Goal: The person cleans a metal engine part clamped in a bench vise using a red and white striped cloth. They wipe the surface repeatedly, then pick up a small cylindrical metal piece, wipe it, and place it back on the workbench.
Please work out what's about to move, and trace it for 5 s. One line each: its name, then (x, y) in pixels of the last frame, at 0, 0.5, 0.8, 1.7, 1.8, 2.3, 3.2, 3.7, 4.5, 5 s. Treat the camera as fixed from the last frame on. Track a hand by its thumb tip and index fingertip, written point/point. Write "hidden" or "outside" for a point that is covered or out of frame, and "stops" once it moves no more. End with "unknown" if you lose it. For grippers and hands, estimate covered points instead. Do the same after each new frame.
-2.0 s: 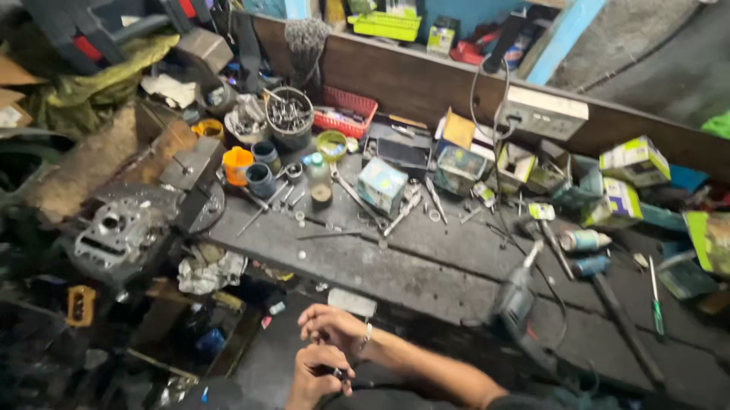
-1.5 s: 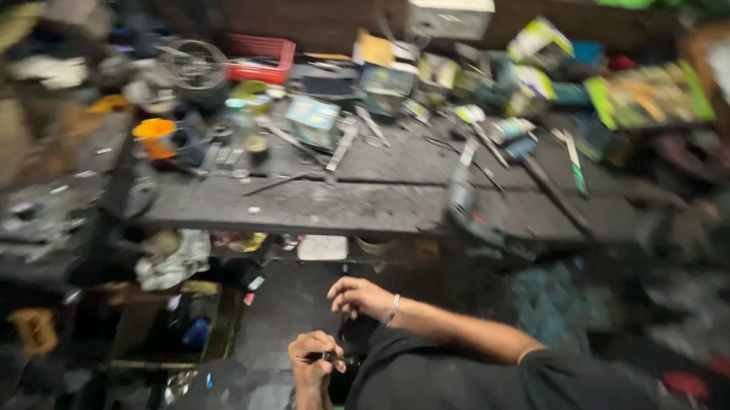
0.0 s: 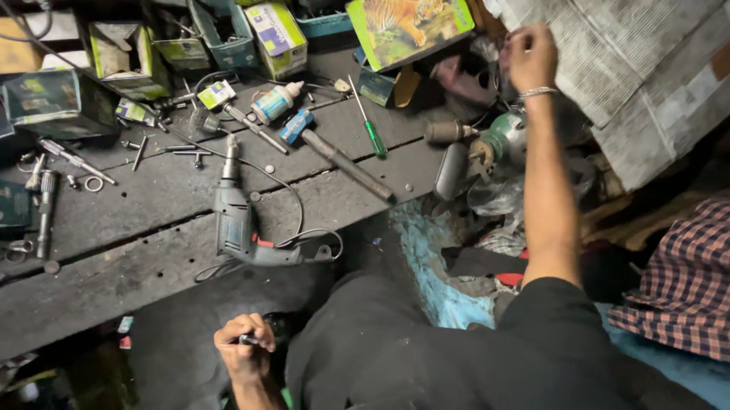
red and white striped cloth: (509, 55) (442, 144) (325, 264) (263, 305) (257, 297) (247, 317) outside outside outside outside
small dark cylindrical metal piece: (248, 339) (241, 335) (228, 353) (259, 286) (256, 295) (230, 323) (4, 408) outside hidden hidden
left hand: (244, 354)/(248, 327) (235, 351)/(246, 326) (224, 361)/(235, 346) (259, 315)/(258, 311) (261, 323)/(249, 318) (239, 354)/(233, 347) outside outside outside outside
right hand: (516, 33)/(517, 37) (662, 93)/(662, 48) (345, 228)/(334, 225) (246, 321)/(225, 334) (246, 334)/(231, 340) (237, 357)/(228, 359) outside outside outside outside

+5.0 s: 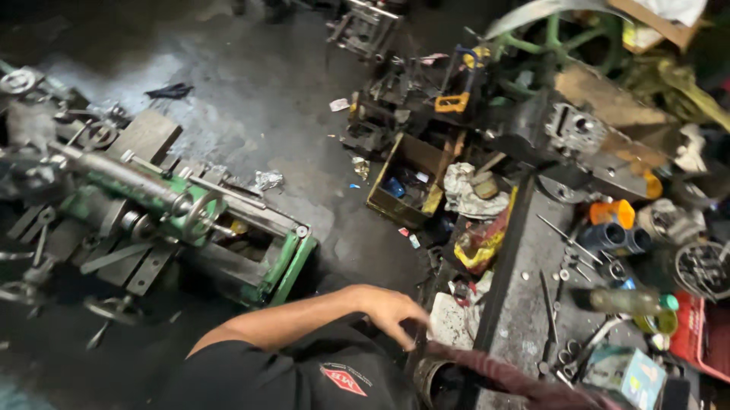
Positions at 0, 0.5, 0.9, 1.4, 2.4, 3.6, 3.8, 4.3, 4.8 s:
red and white striped cloth: (525, 382) (562, 391) (533, 353) (528, 347) (470, 310) (533, 280) (579, 321) (532, 394) (540, 250)
small dark cylindrical metal piece: hidden outside hidden hidden (491, 329) (549, 288) (567, 266) (567, 262) (609, 215)
left hand: (410, 354)/(435, 338) (455, 358)/(469, 351) (497, 374)/(521, 354) (507, 342)/(519, 341) (483, 348)/(491, 354) (515, 301)/(542, 306) (570, 256)/(581, 252) (573, 268)/(579, 262) (558, 225)/(556, 231)
right hand: (547, 352)/(565, 350) (566, 376)/(600, 389) (539, 353)/(524, 329) (498, 333)/(500, 330) (491, 346)/(483, 342) (568, 323)/(545, 293) (619, 352)/(598, 316) outside (548, 286)/(540, 285)

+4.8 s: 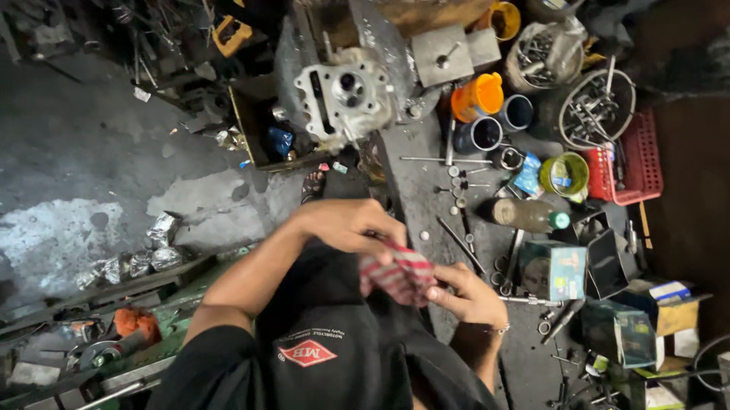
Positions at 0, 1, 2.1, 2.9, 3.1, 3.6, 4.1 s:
red and white striped cloth: (397, 273) (366, 212) (383, 203) (406, 190) (375, 220) (373, 213) (367, 215)
left hand: (389, 263)/(397, 250) (383, 197)/(405, 194) (381, 208)/(403, 194) (390, 213)/(410, 200) (396, 216)/(414, 208) (392, 212)/(410, 200) (387, 206)/(408, 196)
right hand: (427, 296)/(422, 286) (367, 120)/(369, 102) (391, 118)/(360, 102) (400, 138)/(406, 108) (365, 145)/(367, 124) (370, 132)/(360, 113) (385, 135)/(368, 110)

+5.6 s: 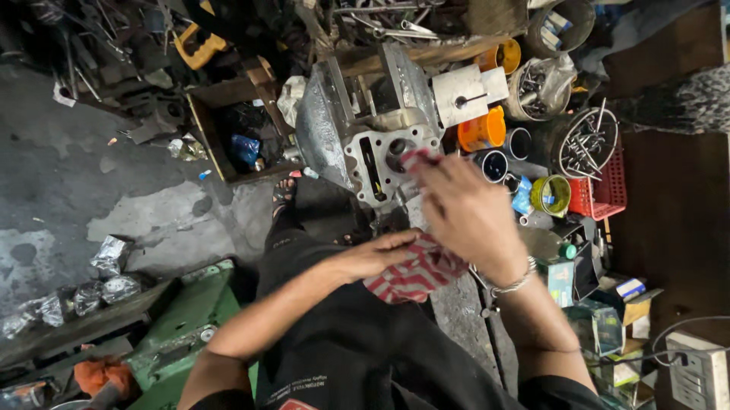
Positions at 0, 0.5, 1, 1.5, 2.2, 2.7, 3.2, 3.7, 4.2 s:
red and white striped cloth: (416, 268) (416, 271) (416, 265) (413, 269) (505, 323) stops
steel vise handle: (279, 123) (279, 123) (279, 123) (279, 123) (279, 154) (282, 166) (294, 181) (276, 136) (332, 119)
left hand: (413, 254)/(424, 234) (417, 257)/(431, 235) (400, 257)/(415, 238) (412, 253)/(422, 250) (276, 147)/(274, 105) (308, 178)/(292, 150) (280, 218)/(282, 139) (276, 96)/(275, 98) (326, 85)/(329, 79)
right hand: (430, 194)/(420, 169) (428, 196)/(415, 170) (414, 188)/(416, 179) (418, 287)/(435, 246) (432, 266)/(434, 253) (395, 213)/(389, 228) (391, 221)/(387, 225) (391, 217)/(385, 218) (398, 205)/(384, 220)

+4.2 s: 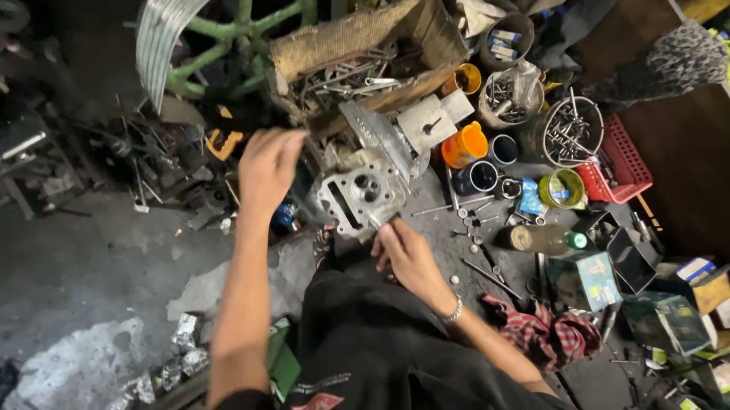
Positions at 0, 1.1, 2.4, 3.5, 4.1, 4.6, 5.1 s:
metal engine cylinder head: (359, 196) (359, 179) (370, 176) (374, 192) (379, 193) (385, 212) (391, 229)
steel vise handle: (299, 171) hidden (317, 235) (313, 246) (295, 219) (290, 208) (281, 175)
left hand: (294, 146)/(297, 141) (424, 235)/(400, 202) (310, 231)/(329, 231) (308, 296)/(311, 294) (341, 214)/(338, 212) (310, 187)/(319, 187) (240, 154)/(261, 149)
right hand: (384, 229)/(377, 245) (318, 131)/(334, 122) (405, 220)/(393, 233) (401, 235)/(392, 241) (404, 240)/(401, 251) (405, 252)/(404, 263) (407, 269)/(412, 274)

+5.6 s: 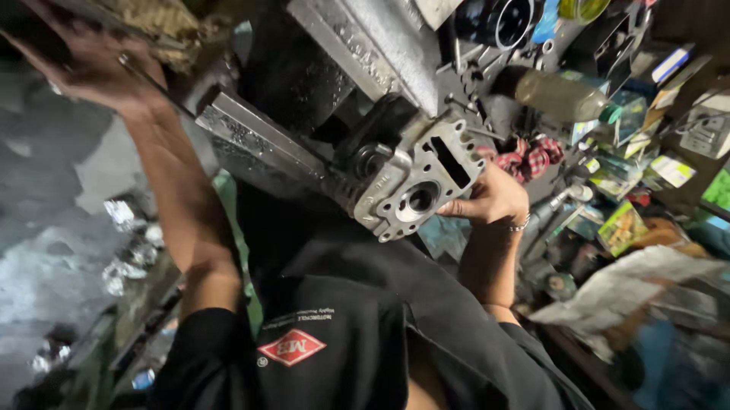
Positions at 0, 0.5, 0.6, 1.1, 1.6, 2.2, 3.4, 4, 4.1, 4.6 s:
steel vise handle: (157, 87) (169, 92) (171, 93) hidden hidden hidden hidden hidden hidden hidden
thin metal stem with round head: hidden hidden hidden outside (384, 166) (349, 192) (386, 223) (395, 215) (395, 213) (393, 209)
right hand: (442, 214)/(433, 175) (449, 220)/(436, 179) (452, 199)/(446, 175) (470, 16)/outside (421, 190)/(409, 172) (496, 95)/(502, 76) outside outside outside outside

